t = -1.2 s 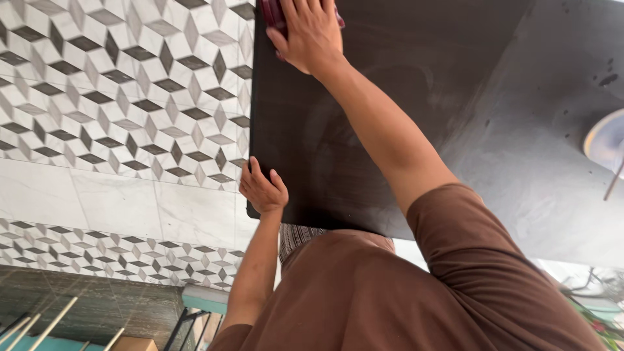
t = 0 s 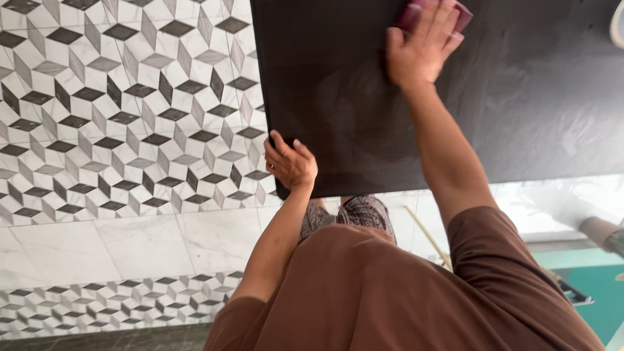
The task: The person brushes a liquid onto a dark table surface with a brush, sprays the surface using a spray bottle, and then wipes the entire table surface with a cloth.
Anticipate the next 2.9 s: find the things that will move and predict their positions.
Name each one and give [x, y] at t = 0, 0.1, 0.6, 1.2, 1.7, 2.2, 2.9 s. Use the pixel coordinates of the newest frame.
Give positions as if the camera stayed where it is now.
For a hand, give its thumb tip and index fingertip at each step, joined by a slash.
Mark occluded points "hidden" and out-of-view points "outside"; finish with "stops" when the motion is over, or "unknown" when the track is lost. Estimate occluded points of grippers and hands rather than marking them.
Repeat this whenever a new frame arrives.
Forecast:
folded maroon cloth: [434, 18] [356, 35] [429, 61] [408, 129] [322, 146] [422, 139] hidden
left hand: [296, 141]/[271, 131] [295, 141]/[271, 131] [294, 140]/[268, 130] [194, 188]/[177, 185] [225, 186]/[214, 177] [208, 199]/[199, 199] [246, 225]/[237, 223]
right hand: [390, 33]/outside [331, 62]/[340, 25] [391, 70]/[429, 38] [374, 148]/[396, 119] [306, 171]/[317, 136] [395, 155]/[421, 124] unknown

